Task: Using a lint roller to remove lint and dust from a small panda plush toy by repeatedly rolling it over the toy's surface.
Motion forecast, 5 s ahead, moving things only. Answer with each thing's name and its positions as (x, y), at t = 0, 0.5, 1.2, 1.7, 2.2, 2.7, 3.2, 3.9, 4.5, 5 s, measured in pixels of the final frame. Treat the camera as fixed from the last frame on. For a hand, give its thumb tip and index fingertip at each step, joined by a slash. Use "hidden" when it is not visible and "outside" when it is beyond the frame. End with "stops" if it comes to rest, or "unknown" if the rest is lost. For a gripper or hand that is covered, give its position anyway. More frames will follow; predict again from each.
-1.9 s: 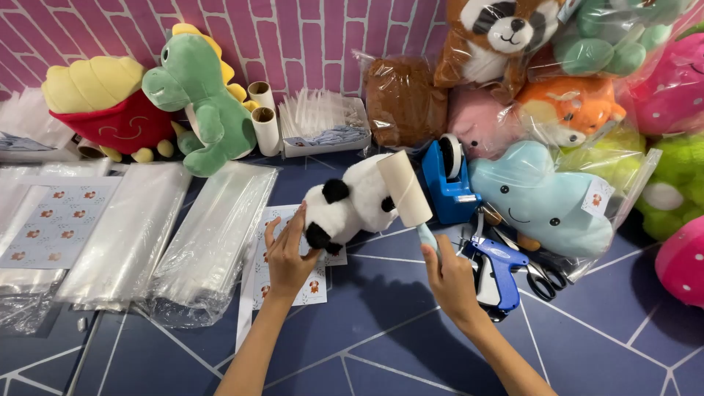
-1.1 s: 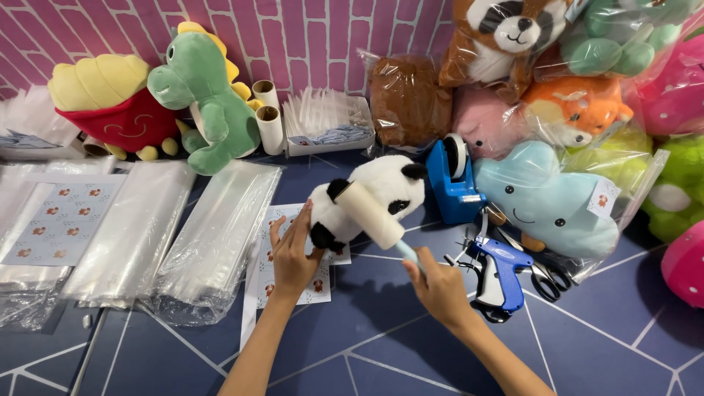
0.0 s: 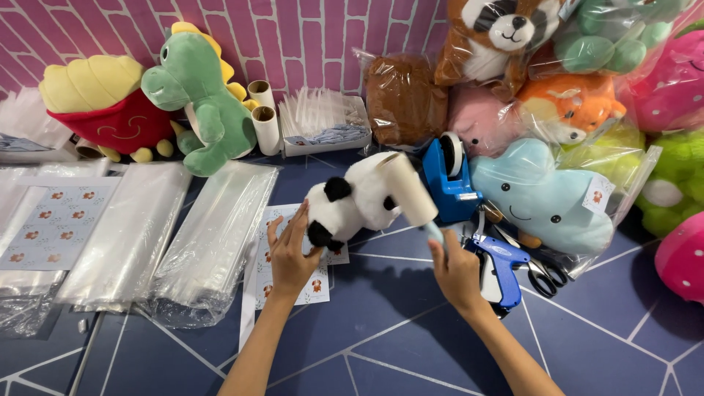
lint roller with light blue handle: (415, 202) (420, 200) (389, 224) (387, 228) (378, 230) (391, 214) (389, 217) (374, 228) (378, 228) (399, 211)
right hand: (429, 242)/(437, 244) (433, 240)/(441, 235) (411, 260)/(419, 252) (411, 262)/(418, 252) (406, 261)/(411, 249) (408, 255)/(415, 249) (407, 257)/(414, 249) (400, 263)/(407, 255) (404, 263)/(409, 257) (420, 251)/(425, 246)

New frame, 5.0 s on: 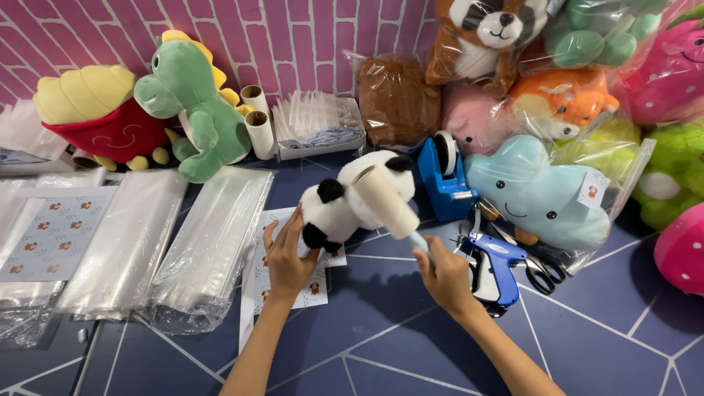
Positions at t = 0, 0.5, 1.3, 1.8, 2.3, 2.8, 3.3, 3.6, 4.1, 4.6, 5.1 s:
lint roller with light blue handle: (394, 212) (402, 209) (382, 224) (420, 198) (409, 202) (385, 219) (385, 219) (402, 209) stops
right hand: (415, 252)/(421, 247) (422, 249)/(425, 245) (406, 257)/(411, 250) (431, 238)/(424, 240) (427, 245)/(423, 241) (411, 256)/(414, 247) (411, 255)/(412, 246) (417, 250)/(417, 244) stops

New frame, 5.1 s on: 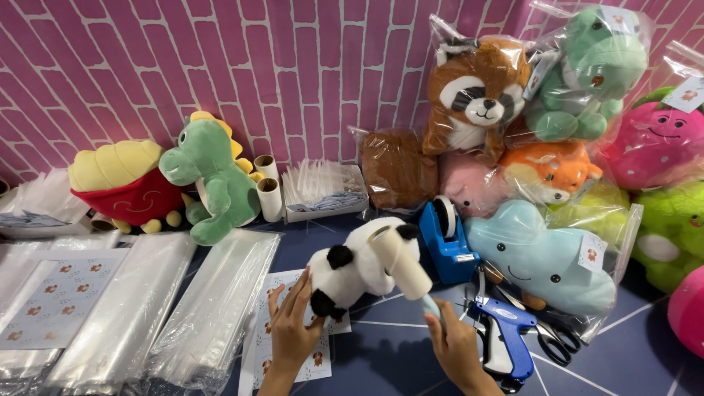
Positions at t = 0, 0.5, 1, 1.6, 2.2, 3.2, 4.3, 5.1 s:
black and white panda plush: (359, 266) (349, 266) (353, 267) (349, 264) stops
lint roller with light blue handle: (408, 274) (399, 276) (403, 274) (414, 266) (409, 271) (410, 272) (382, 293) (404, 282)
left hand: (323, 308)/(313, 279) (317, 298)/(311, 282) (311, 301)/(317, 286) (324, 300)/(317, 284) (318, 301)/(314, 284) (317, 302)/(309, 282) (304, 311)/(306, 283) (317, 301)/(309, 285)
right hand: (428, 319)/(428, 308) (422, 320)/(422, 309) (424, 316)/(426, 308) (430, 312)/(430, 306) (429, 316)/(429, 306) (431, 316)/(431, 305) (409, 330)/(412, 318) (422, 324)/(422, 312)

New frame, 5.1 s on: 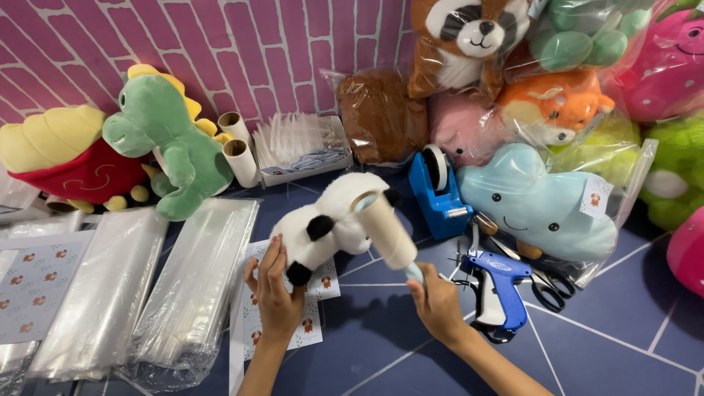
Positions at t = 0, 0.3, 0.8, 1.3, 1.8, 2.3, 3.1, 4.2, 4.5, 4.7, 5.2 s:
black and white panda plush: (328, 225) (330, 222) (329, 221) (327, 221) (330, 227) (330, 226) (332, 223) (333, 226) (331, 224) (325, 224) (318, 212)
lint roller with light blue handle: (392, 241) (408, 219) (401, 221) (399, 223) (409, 217) (374, 247) (388, 218) (397, 211) (387, 217) (396, 214) (390, 220)
left hand: (299, 268)/(288, 254) (299, 270)/(288, 258) (303, 270)/(289, 259) (298, 273)/(287, 261) (301, 269)/(283, 257) (298, 269)/(283, 254) (292, 261)/(285, 254) (288, 264)/(283, 272) (285, 263)/(277, 264) (259, 264)/(257, 244) (291, 254)/(268, 235)
right hand: (412, 283)/(412, 269) (423, 263)/(417, 263) (418, 266)/(413, 261) (418, 268)/(414, 265) (423, 265)/(420, 258) (400, 284)/(406, 268) (403, 262)/(406, 256) (413, 254)/(412, 255) (406, 257)/(407, 259) stops

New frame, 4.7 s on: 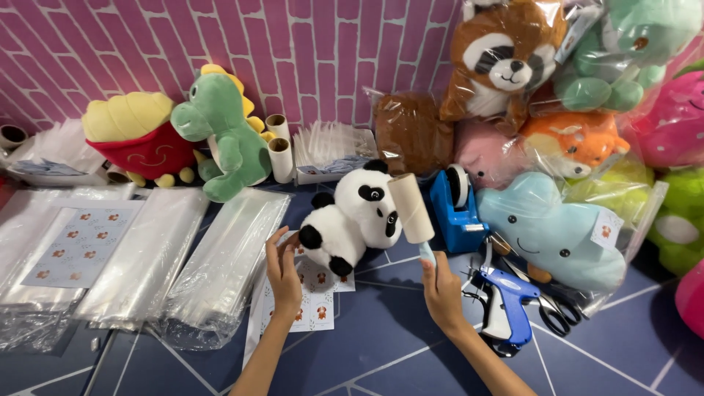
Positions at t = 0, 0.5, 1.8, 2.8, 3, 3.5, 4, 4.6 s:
lint roller with light blue handle: (415, 221) (409, 225) (371, 254) (412, 224) (430, 218) (419, 225) (415, 228) (401, 228)
left hand: (287, 247)/(288, 229) (317, 242)/(297, 224) (328, 258)/(309, 228) (328, 257)/(319, 231) (327, 256)/(319, 231) (328, 257)/(319, 232) (325, 257)/(322, 235) (323, 254)/(319, 236)
right hand: (426, 264)/(421, 261) (424, 262)/(419, 264) (400, 283)/(403, 273) (421, 265)/(421, 262) (433, 262)/(427, 259) (427, 267)/(424, 264) (426, 269)/(422, 267) (418, 268)/(417, 265)

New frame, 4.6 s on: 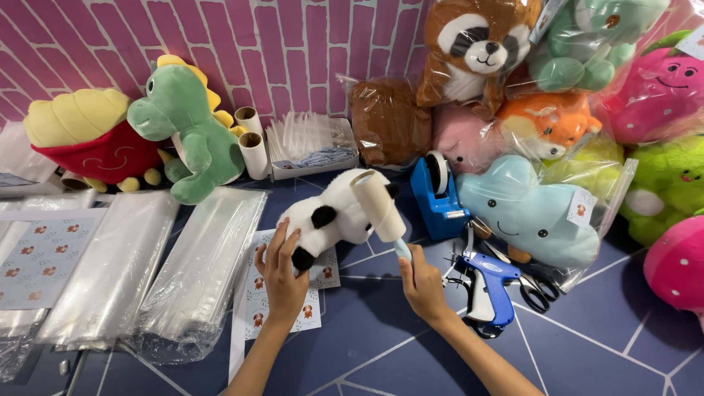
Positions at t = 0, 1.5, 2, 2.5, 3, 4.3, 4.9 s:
lint roller with light blue handle: (384, 219) (398, 206) (407, 206) (395, 208) stops
left hand: (305, 252)/(300, 234) (296, 253)/(284, 236) (297, 254)/(283, 237) (297, 254)/(282, 236) (297, 253)/(282, 237) (313, 254)/(283, 232) (278, 239)/(266, 230)
right hand: (403, 259)/(401, 255) (412, 245)/(402, 250) (417, 248)/(406, 252) (405, 249)/(397, 256) (409, 247)/(400, 254) (410, 245)/(401, 247) (409, 253)/(400, 246)

